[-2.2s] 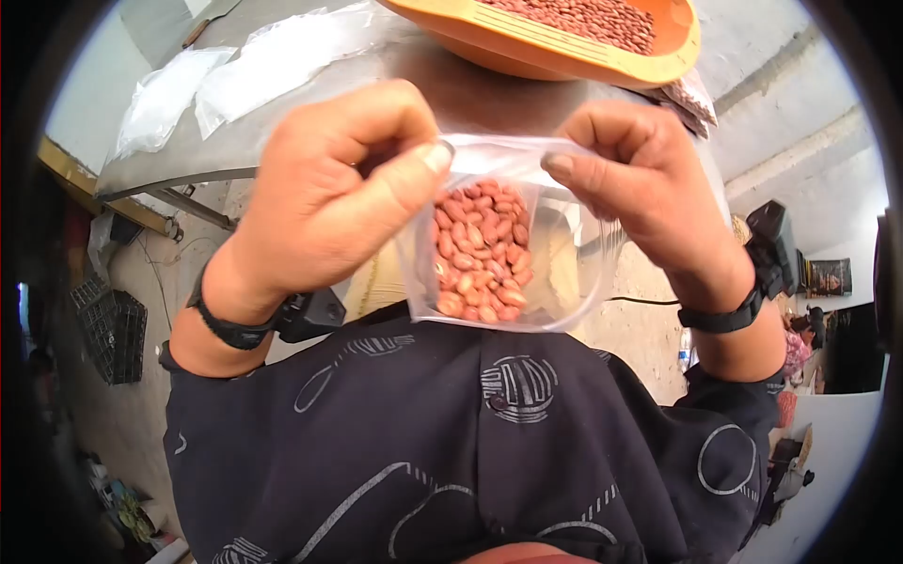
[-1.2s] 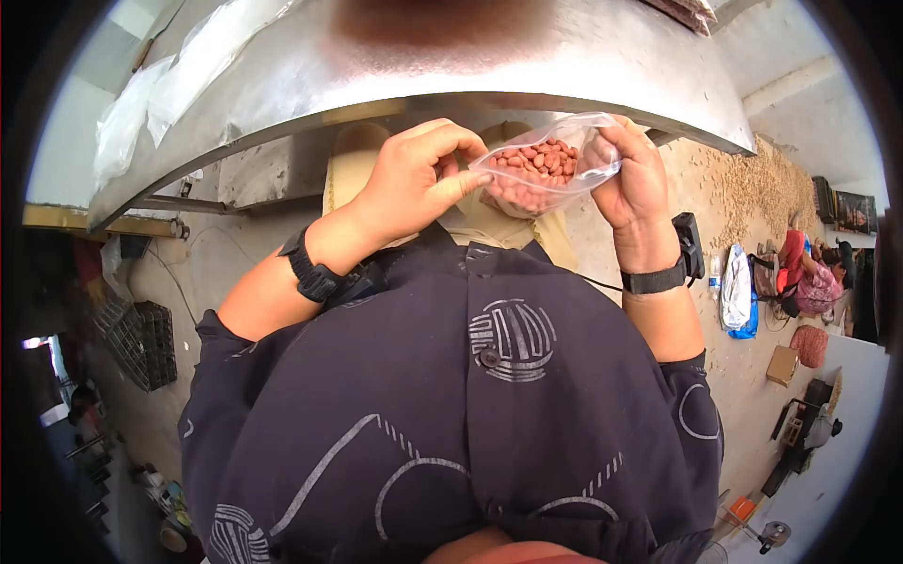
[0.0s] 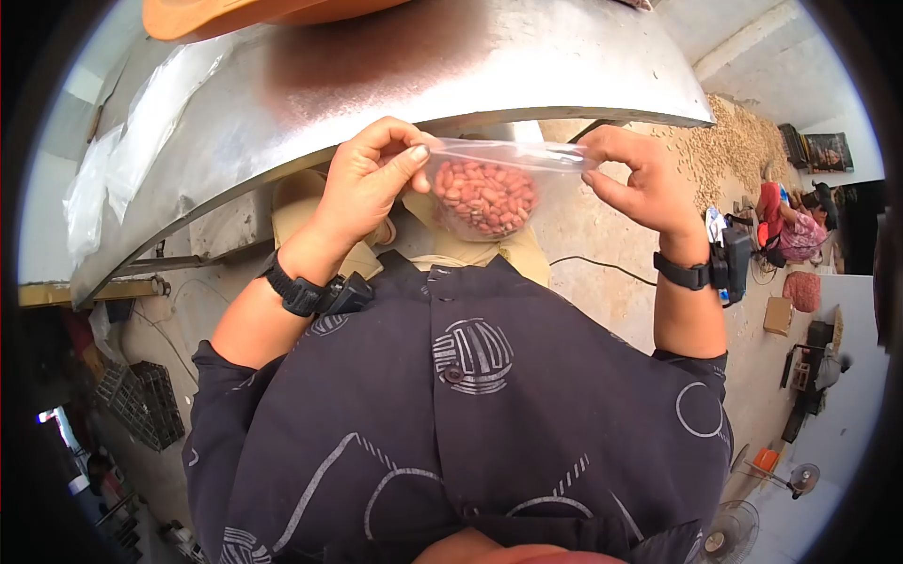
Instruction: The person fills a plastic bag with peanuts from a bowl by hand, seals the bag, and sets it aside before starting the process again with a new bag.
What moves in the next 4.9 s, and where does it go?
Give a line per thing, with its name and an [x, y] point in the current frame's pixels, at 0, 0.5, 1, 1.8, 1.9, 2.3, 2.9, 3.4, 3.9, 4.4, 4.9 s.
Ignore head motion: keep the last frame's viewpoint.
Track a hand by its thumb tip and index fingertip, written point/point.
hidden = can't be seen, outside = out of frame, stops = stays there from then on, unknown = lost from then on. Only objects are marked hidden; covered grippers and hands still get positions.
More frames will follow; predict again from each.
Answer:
clear zip bag full of peanuts: [488, 188] [486, 179] [481, 186] [544, 166] [495, 236] [506, 228] [507, 213] [502, 197] [496, 191] [498, 191] [481, 201]
left hand: [425, 150]/[426, 149] [416, 147]/[419, 142] [407, 152]/[409, 150] [531, 170]/[549, 125] [554, 169]/[559, 139] [572, 165]/[567, 153] [540, 157]/[533, 147] [487, 158]/[481, 149] [428, 163]/[422, 157] [408, 173]/[408, 170] [449, 174]/[452, 163]
right hand: [593, 171]/[588, 162] [569, 161]/[565, 147] [582, 162]/[577, 156] [583, 164]/[583, 165] [582, 163]/[583, 164] [587, 164]/[586, 163] [589, 162]/[588, 162] [589, 160]/[587, 159] [598, 164]/[595, 159] [606, 167]/[600, 156] [510, 176]/[500, 153]

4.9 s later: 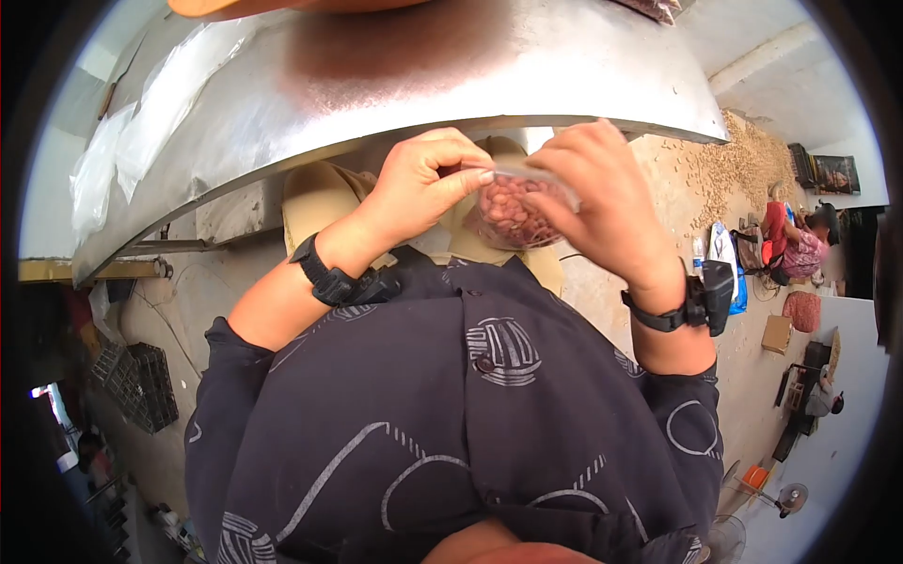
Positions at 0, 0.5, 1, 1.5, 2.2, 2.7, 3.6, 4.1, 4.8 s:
clear zip bag full of peanuts: [515, 209] [509, 215] [531, 208] [529, 200] [532, 220] [526, 196] [564, 196] [681, 132] [653, 49]
left hand: [483, 179]/[487, 168] [494, 180]/[497, 177] [485, 175]/[490, 167] [482, 166]/[484, 157] [558, 176]/[555, 165] [447, 162]/[447, 156] [554, 199]/[563, 159] [538, 165]/[545, 148] [373, 207]/[380, 199]
right hand: [548, 188]/[541, 164] [525, 180]/[529, 175] [593, 182]/[597, 182] [638, 198]/[633, 177] [592, 178]/[590, 175] [610, 178]/[602, 175] [580, 248]/[581, 179] [751, 170]/[717, 130] [668, 67]/[680, 32]

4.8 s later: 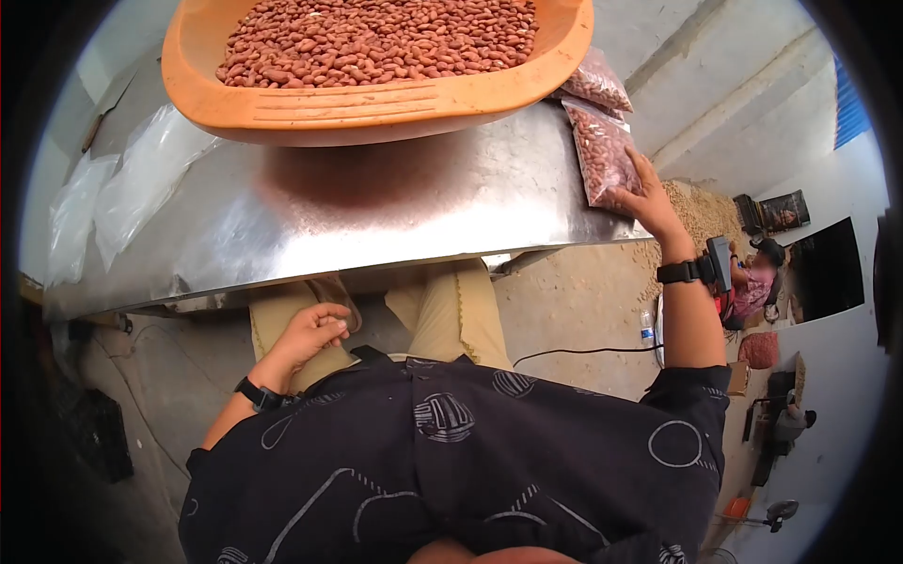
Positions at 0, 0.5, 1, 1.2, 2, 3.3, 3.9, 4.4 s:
clear plastic zip bag: [148, 172] [148, 172] [148, 172] [148, 172] [184, 139] [224, 238] [332, 258] [314, 255]
left hand: [343, 324]/[349, 315] [347, 320]/[353, 311] [180, 291]/[189, 281] [161, 170]/[161, 168] [176, 136]/[175, 137] [189, 314]/[196, 281] [282, 388]/[281, 367] [394, 225]/[392, 233]
right hand: [614, 185]/[630, 146] [622, 189]/[620, 141] [590, 197]/[581, 169] [532, 221]/[516, 195] [495, 242]/[480, 221] [375, 306]/[339, 267] [417, 245]/[433, 220] [404, 252]/[401, 237]

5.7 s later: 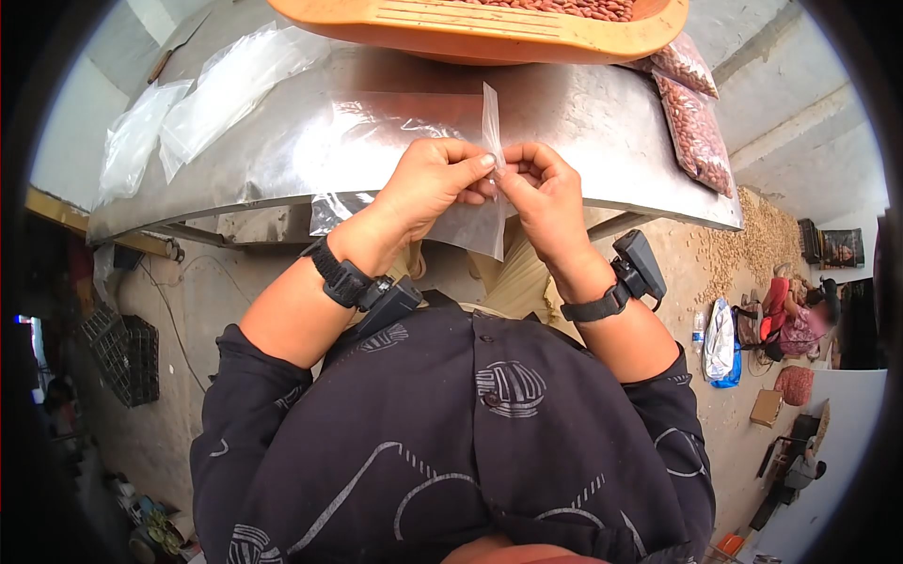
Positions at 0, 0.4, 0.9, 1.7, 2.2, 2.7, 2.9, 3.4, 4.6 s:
clear plastic zip bag: [406, 166] [432, 166] [381, 155] [354, 142] [340, 139] [356, 139] [376, 145] [415, 149] [383, 140]
left hand: [492, 157]/[498, 167] [473, 148]/[472, 156] [379, 113]/[376, 71] [416, 129]/[422, 125] [413, 132]/[417, 125] [424, 115]/[427, 117] [438, 119]/[441, 98] [453, 99]/[456, 107] [434, 85]/[438, 88]
right hand: [497, 171]/[501, 160] [525, 154]/[526, 156] [488, 150]/[463, 124] outside [414, 8]/outside outside outside outside [439, 110]/[432, 92]

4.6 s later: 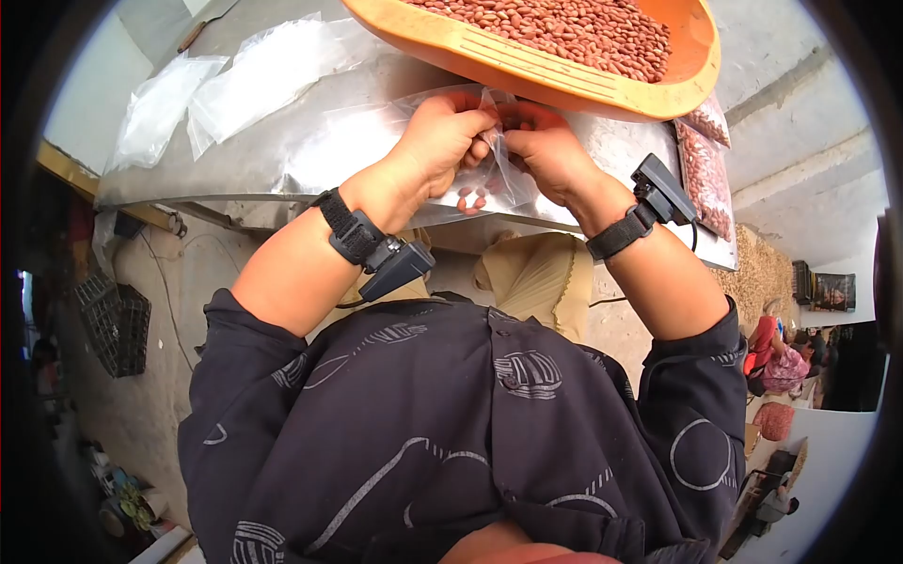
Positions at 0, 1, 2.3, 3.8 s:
clear plastic zip bag: [437, 158] [289, 116] [344, 21] [366, 16]
left hand: [494, 116]/[497, 119] outside/[274, 14] outside outside
right hand: [494, 139]/[486, 119] [362, 96]/[358, 86] outside outside

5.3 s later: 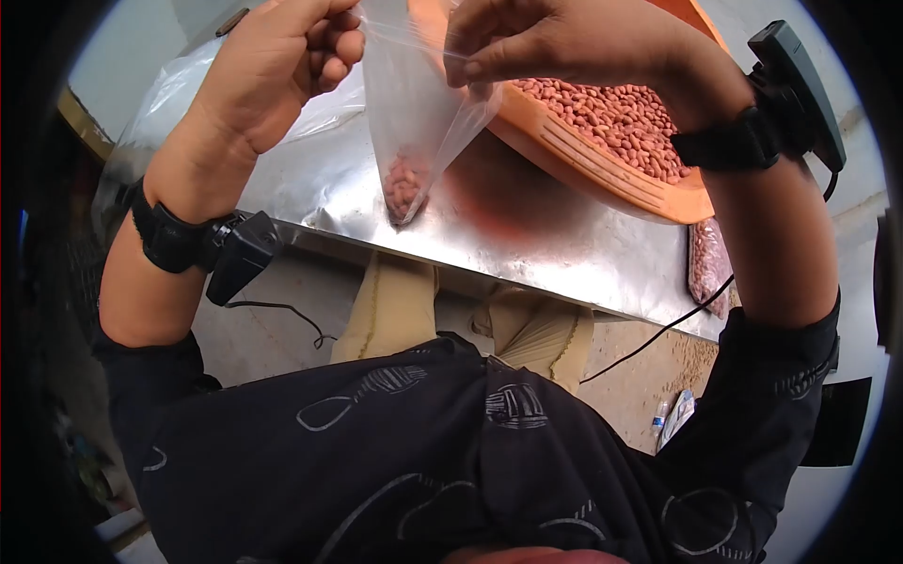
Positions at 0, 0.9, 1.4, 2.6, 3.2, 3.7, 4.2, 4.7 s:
clear plastic zip bag: [420, 120] [459, 74] [458, 77] [454, 86] [475, 67] [460, 78] [442, 110] [433, 129]
left hand: outside/[356, 21] outside/[398, 16] outside/[401, 15] outside/[402, 21] outside/[420, 26] [407, 2]/[415, 29] [421, 1]/[424, 34] [415, 6]/[423, 31]
right hand: [464, 62]/[461, 75] [628, 159]/[616, 126] [638, 108]/[630, 103] [590, 23]/[581, 28] [626, 87]/[636, 87] [597, 86]/[590, 78] [466, 24]/[462, 37] [450, 34]/[434, 44]

